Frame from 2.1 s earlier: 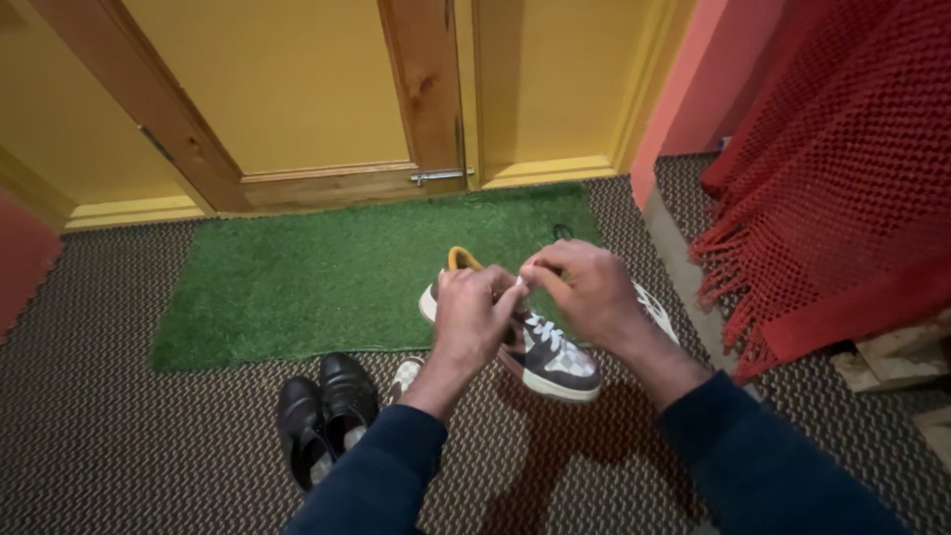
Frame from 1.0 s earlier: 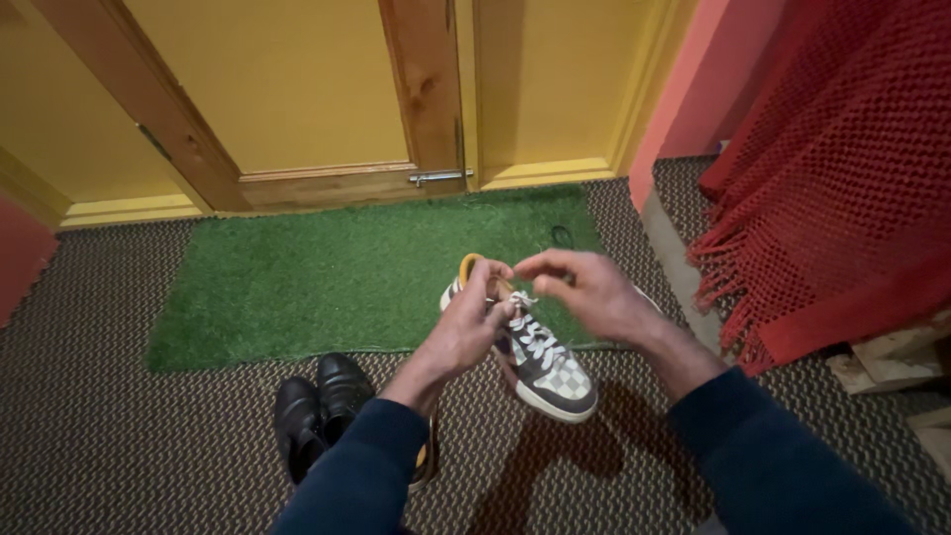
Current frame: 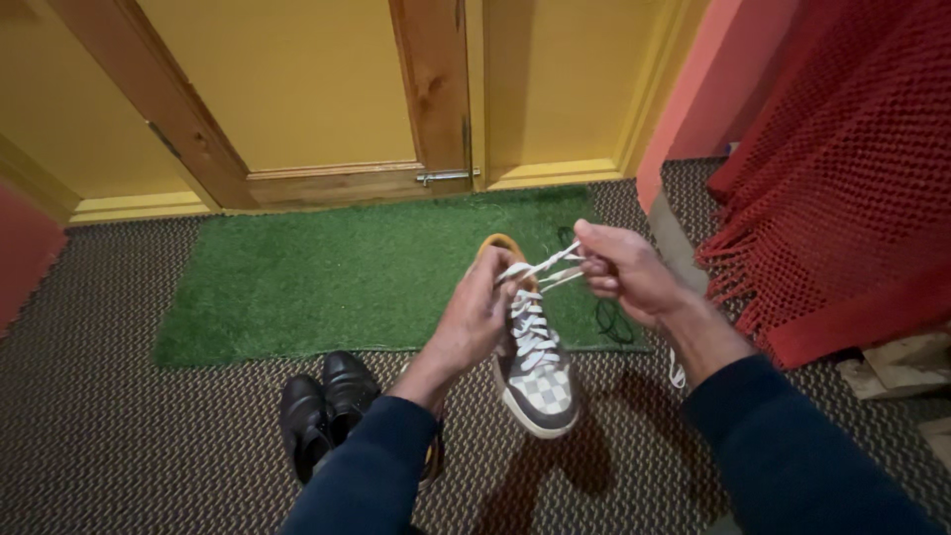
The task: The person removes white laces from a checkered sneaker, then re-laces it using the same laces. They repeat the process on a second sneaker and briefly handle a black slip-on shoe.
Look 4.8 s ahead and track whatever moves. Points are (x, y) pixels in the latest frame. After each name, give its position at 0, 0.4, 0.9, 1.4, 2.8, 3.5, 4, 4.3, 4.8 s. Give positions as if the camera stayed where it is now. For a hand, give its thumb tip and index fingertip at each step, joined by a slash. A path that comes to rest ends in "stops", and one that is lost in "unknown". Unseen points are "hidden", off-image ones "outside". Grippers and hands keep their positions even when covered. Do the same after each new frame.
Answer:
checkered sneaker with yellow collar: (526, 342) (508, 343) (531, 339) (539, 346) outside outside outside outside outside
white shoelace: (535, 294) (508, 308) (527, 317) (536, 316) outside outside outside outside outside
left hand: (515, 280)/(515, 269) (494, 285)/(496, 266) (512, 280)/(514, 264) (519, 282)/(523, 267) outside outside outside outside outside
right hand: (582, 226)/(587, 250) (688, 215)/(685, 227) (527, 313)/(515, 279) (539, 293)/(542, 292) outside outside outside outside outside

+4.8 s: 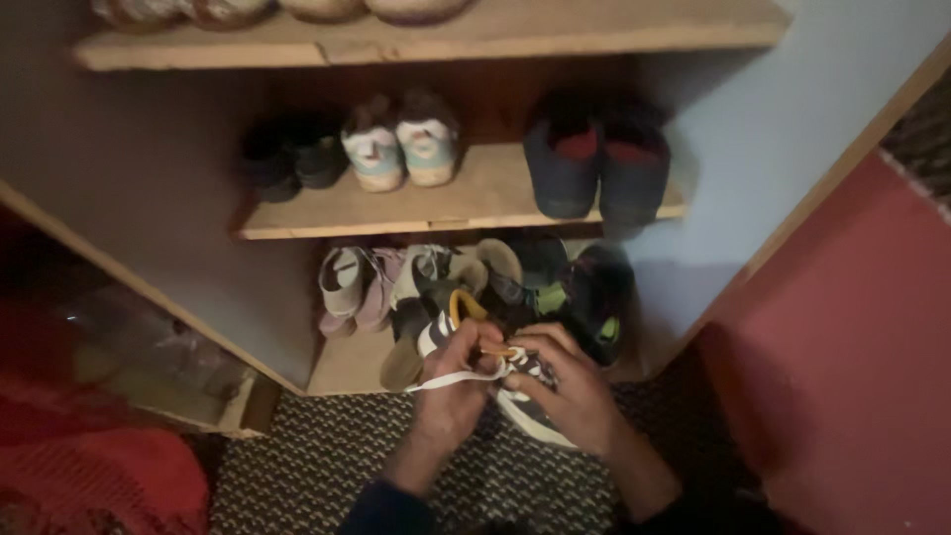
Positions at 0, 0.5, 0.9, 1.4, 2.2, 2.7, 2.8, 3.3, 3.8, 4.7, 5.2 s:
checkered sneaker with yellow collar: (505, 372) (460, 326) (463, 224) outside hidden hidden hidden hidden hidden hidden hidden
white shoelace: (513, 366) (428, 325) (463, 208) (457, 152) hidden hidden hidden hidden hidden hidden hidden
left hand: (500, 357)/(502, 343) (423, 309)/(439, 311) (408, 208)/(409, 204) outside unknown
right hand: (512, 381)/(514, 344) (469, 335)/(451, 317) (466, 270)/(466, 251) outside unknown

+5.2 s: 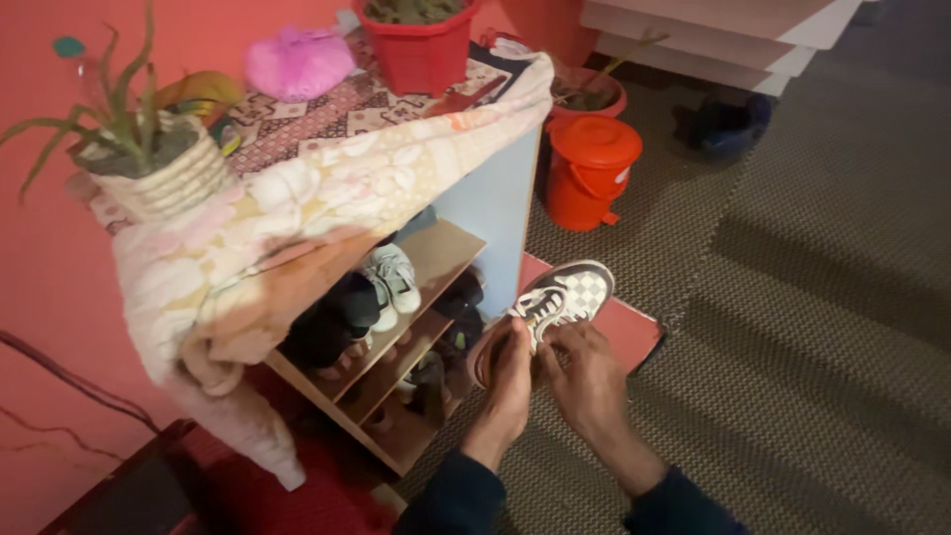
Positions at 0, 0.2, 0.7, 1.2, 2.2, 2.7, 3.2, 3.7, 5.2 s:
checkered sneaker with yellow collar: (542, 315) (535, 321) (531, 342) (496, 315) (523, 313) (507, 303) (488, 309) (476, 313) (498, 300)
white shoelace: (541, 309) (534, 312) (519, 337) (493, 306) (511, 318) (499, 302) (499, 290) (485, 290) (489, 306)
left hand: (514, 324)/(539, 325) (506, 329)/(533, 336) (466, 324)/(522, 326) (449, 316)/(492, 320) (481, 310)/(492, 316) (470, 296)/(483, 298) (464, 306)/(472, 306) (451, 312)/(463, 309) (475, 318)/(477, 305)
right hand: (545, 348)/(552, 339) (546, 334)/(542, 340) (529, 287)/(526, 276) (488, 339)/(492, 331) (521, 352)/(518, 368) (497, 331)/(508, 314) (491, 316)/(495, 308) (476, 328)/(479, 316) (503, 343)/(509, 346)

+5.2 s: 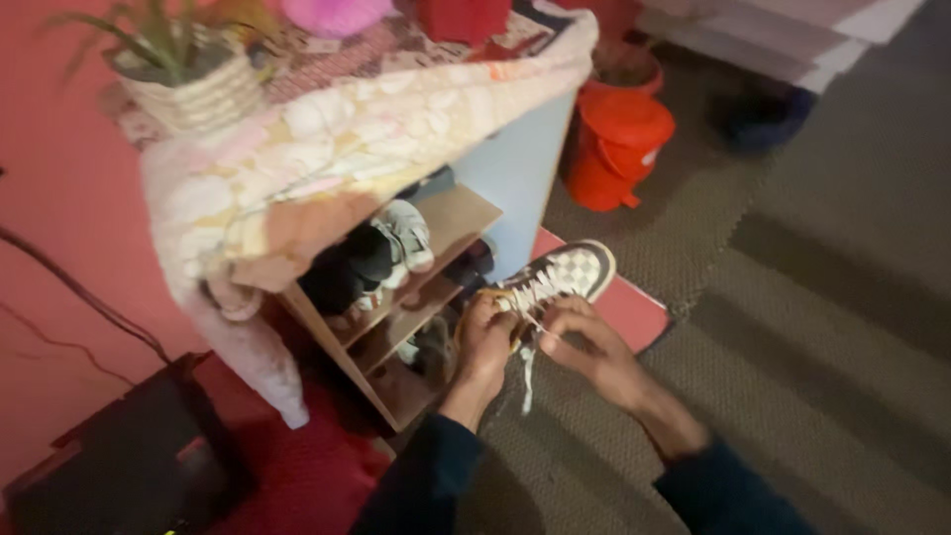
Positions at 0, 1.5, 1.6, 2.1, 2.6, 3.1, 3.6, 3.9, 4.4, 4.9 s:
checkered sneaker with yellow collar: (538, 293) (468, 276) (470, 274) (455, 274) (465, 311) (478, 266) (480, 268) (479, 269) (475, 307) (464, 311)
white shoelace: (532, 300) (484, 297) (476, 281) (454, 270) (473, 290) (482, 256) (484, 254) (484, 260) (501, 277) (481, 301)
left hand: (512, 308)/(515, 295) (457, 301)/(445, 292) (458, 303)/(447, 293) (447, 307)/(440, 300) (460, 314)/(458, 301) (478, 289)/(470, 273) (476, 282)/(479, 282) (486, 288)/(483, 277) (478, 315)/(481, 305) (455, 303)/(455, 305)
right hand: (542, 341)/(548, 345) (534, 330)/(530, 328) (537, 295)/(538, 260) (457, 298)/(459, 295) (463, 244)/(450, 238) (487, 286)/(495, 280) (490, 297)/(501, 281) (499, 295)/(499, 281) (531, 237)/(520, 232) (480, 272)/(481, 272)

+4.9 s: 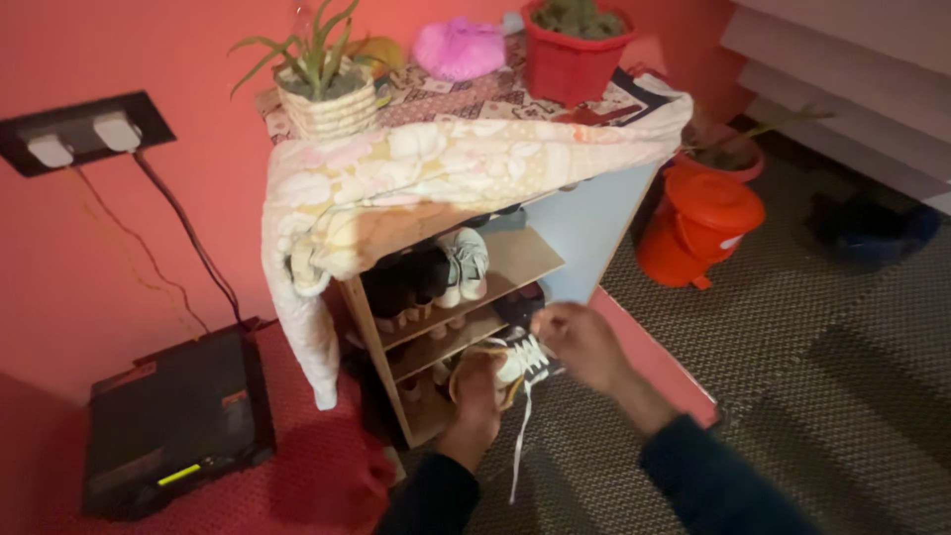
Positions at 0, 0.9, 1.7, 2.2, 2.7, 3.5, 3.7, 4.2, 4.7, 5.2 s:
checkered sneaker with yellow collar: (508, 364) (521, 328) (396, 465) outside outside outside outside outside hidden hidden
white shoelace: (528, 361) (512, 330) (412, 455) outside outside outside hidden hidden hidden hidden
left hand: (500, 354)/(500, 355) (479, 331)/(482, 328) (390, 492)/(401, 470) outside outside outside outside outside unknown
right hand: (531, 331)/(532, 330) (519, 369)/(531, 385) (465, 490)/(456, 500) outside outside outside unknown

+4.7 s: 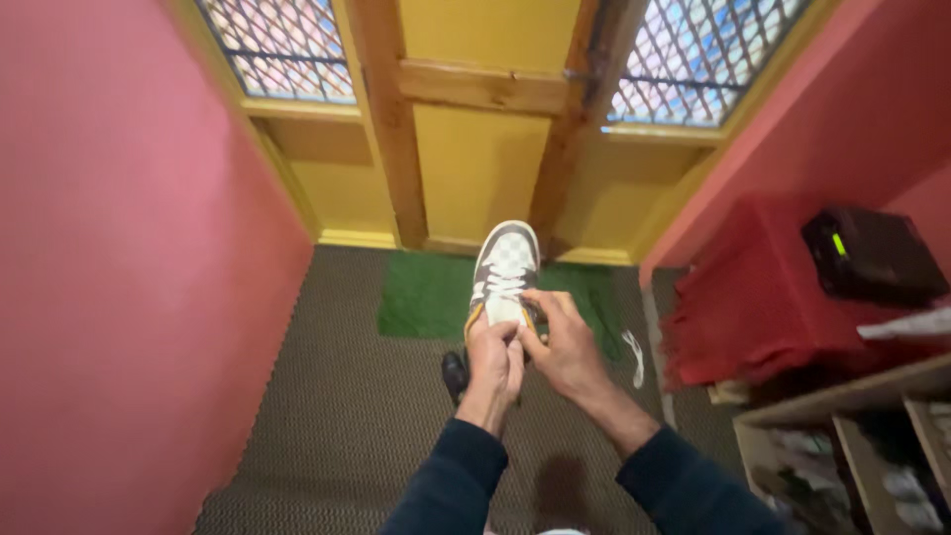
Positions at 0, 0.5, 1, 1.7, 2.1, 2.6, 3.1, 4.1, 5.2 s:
checkered sneaker with yellow collar: (504, 290) (471, 278) (495, 288) (474, 303) (434, 323) (447, 336) (485, 335) (531, 298) (607, 253)
white shoelace: (504, 282) (474, 272) (503, 277) (473, 291) (435, 308) (453, 314) (503, 311) (529, 282) (614, 234)
left hand: (516, 326)/(508, 295) (469, 299)/(471, 285) (503, 301)/(509, 292) (463, 306)/(470, 296) (423, 334)/(428, 325) (430, 327)/(443, 330) (466, 313)/(478, 323) (528, 301)/(538, 290) (602, 257)/(606, 249)
right hand: (525, 331)/(529, 296) (508, 309)/(496, 276) (528, 312)/(520, 290) (494, 317)/(495, 310) (434, 336)/(444, 351) (448, 316)/(448, 299) (499, 259)/(507, 237) (547, 298)/(554, 298) (630, 254)/(632, 253)

